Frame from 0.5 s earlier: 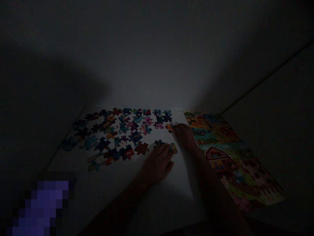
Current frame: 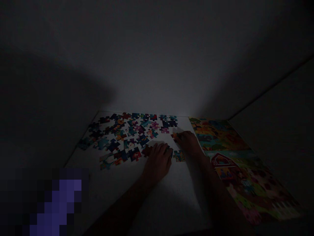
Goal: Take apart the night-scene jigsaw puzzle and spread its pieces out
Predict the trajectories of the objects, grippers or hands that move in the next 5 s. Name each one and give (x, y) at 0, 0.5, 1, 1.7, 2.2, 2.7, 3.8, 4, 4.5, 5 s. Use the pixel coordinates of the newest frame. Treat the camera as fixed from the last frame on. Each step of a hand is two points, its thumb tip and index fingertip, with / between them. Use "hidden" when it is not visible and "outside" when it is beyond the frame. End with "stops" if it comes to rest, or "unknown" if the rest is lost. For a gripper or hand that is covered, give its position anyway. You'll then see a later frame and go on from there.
blue puzzle piece with yellow streak: (169, 151) (173, 157) stops
orange puzzle piece: (175, 136) (165, 140) (158, 141) (155, 141) stops
pink and purple puzzle piece: (165, 130) (165, 130) (166, 132) (170, 139) (169, 141) (173, 146) stops
navy puzzle piece: (166, 124) (166, 124) (166, 124) (166, 124) (166, 124) (166, 123) (171, 134) (171, 135) stops
left hand: (169, 157)/(173, 150) (166, 151)/(169, 144) (157, 146)/(160, 144) (171, 154)/(173, 147) (170, 153)/(171, 145) (169, 153)/(171, 146) stops
right hand: (175, 137)/(177, 136) (174, 138)/(169, 136) (167, 135)/(166, 133) (169, 140)/(168, 137) (169, 141)/(169, 139) (168, 128)/(167, 124) (175, 133)/(172, 136) (175, 134)/(173, 137) (175, 129)/(172, 124) (175, 130)/(172, 126)

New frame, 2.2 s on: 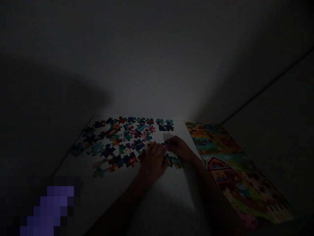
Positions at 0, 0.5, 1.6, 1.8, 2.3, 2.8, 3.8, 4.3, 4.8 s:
navy puzzle piece: (162, 128) (162, 128) (167, 138) (168, 140) (168, 141) (168, 141) (168, 141) (170, 142) (172, 145)
navy puzzle piece: (170, 128) (170, 128) (170, 128) (170, 128) (170, 129) (170, 130) (168, 133) (169, 134) (170, 136)
left hand: (166, 158)/(167, 149) (166, 158)/(168, 151) (165, 158)/(168, 152) (165, 157)/(169, 152) (165, 158)/(169, 153) (165, 158)/(169, 152) (165, 158)/(168, 152) (165, 158)/(169, 153) (166, 160)/(170, 155)
right hand: (166, 145)/(165, 144) (164, 133)/(164, 128) (172, 138)/(168, 140) (172, 138)/(169, 142) (172, 133)/(169, 128) (172, 134)/(168, 131) (170, 136)/(167, 135) (173, 138)/(169, 137) (175, 136)/(172, 139)

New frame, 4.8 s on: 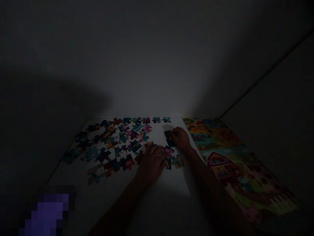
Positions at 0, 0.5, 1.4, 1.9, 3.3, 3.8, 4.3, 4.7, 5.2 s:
teal puzzle piece: (166, 120) (166, 120) (164, 122) hidden (166, 125) (166, 125) (163, 131) (158, 134) (153, 137)
blue striped puzzle piece: (156, 120) (156, 120) (156, 120) (155, 120) (162, 135) (164, 144) stops
left hand: (164, 159)/(168, 154) (165, 160)/(170, 155) (159, 161)/(170, 155) (161, 160)/(169, 155) (158, 158)/(165, 152) stops
right hand: (172, 134)/(170, 137) (174, 131)/(170, 129) (167, 126)/(164, 123) (156, 128)/(156, 121) (165, 139)/(164, 140) (167, 130)/(166, 132) (161, 131)/(159, 130) (156, 135)/(155, 136) (154, 137)/(150, 136)

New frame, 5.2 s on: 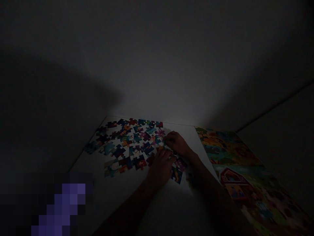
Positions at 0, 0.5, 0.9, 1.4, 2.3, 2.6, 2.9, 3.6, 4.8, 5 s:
blue puzzle piece with yellow streak: (177, 175) (177, 175) (177, 175) (177, 175) (177, 175) (178, 175) (180, 175) (192, 185) stops
teal and red puzzle piece: (159, 125) (160, 125) (163, 126) (174, 130) (178, 139) (180, 140) stops
navy and bright red puzzle piece: (140, 162) (140, 162) (140, 162) (140, 162) (140, 162) (140, 162) (140, 162) (140, 162) (140, 172) (140, 177)
left hand: (169, 164)/(177, 159) (170, 165)/(177, 159) (170, 165)/(177, 159) (170, 163)/(177, 160) (175, 169)/(181, 165) (182, 184)/(187, 181) (183, 190)/(190, 188) (169, 170)/(176, 164) (141, 196)/(149, 181) (141, 205)/(150, 188)
right hand: (166, 142)/(162, 140) (161, 129)/(158, 125) (166, 129)/(162, 125) (177, 135)/(173, 130) (177, 145)/(178, 139) (178, 145)/(180, 141) stops

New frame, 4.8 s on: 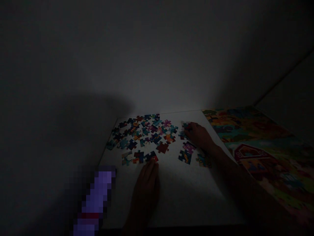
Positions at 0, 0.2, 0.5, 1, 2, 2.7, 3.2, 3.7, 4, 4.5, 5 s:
navy and bright red puzzle piece: (152, 158) (153, 162) (156, 163) (175, 162) (180, 161) (180, 161) (180, 161) (180, 161) (180, 161) (184, 160) (188, 160)
pale beige and turquoise puzzle piece: (128, 158) (128, 158) (128, 158) (128, 158) (128, 158) (126, 160) (126, 168) (135, 173) (150, 173) (173, 165) (172, 169)
left hand: (154, 176)/(159, 163) (156, 183)/(161, 169) (160, 185)/(164, 171) (179, 184)/(182, 171) (182, 184)/(189, 175) (138, 172)/(137, 160) (141, 186)/(138, 171) (148, 196)/(146, 178) (160, 200)/(161, 182) (180, 183)/(182, 173) (168, 165)/(169, 154)

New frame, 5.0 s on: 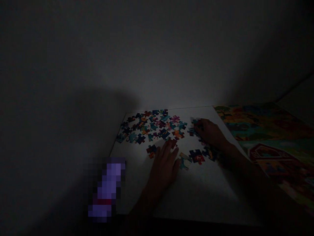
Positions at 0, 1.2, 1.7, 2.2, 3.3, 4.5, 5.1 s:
dark red puzzle piece: (172, 144) (151, 150) (144, 149) hidden (144, 149) stops
blue and orange puzzle piece: (152, 151) (136, 151) (129, 148) stops
teal and white puzzle piece: (153, 136) (153, 136) (153, 136) (153, 137) (166, 148) (182, 150) (183, 155)
navy and purple puzzle piece: (164, 134) (164, 134) (164, 134) (164, 134) (164, 134) (171, 138) (176, 144)
left hand: (177, 161)/(178, 150) (149, 153)/(151, 155) (139, 150)/(143, 145) (156, 146)/(157, 139) (167, 158)/(172, 151) (172, 150)/(173, 141) (173, 156)/(176, 150)

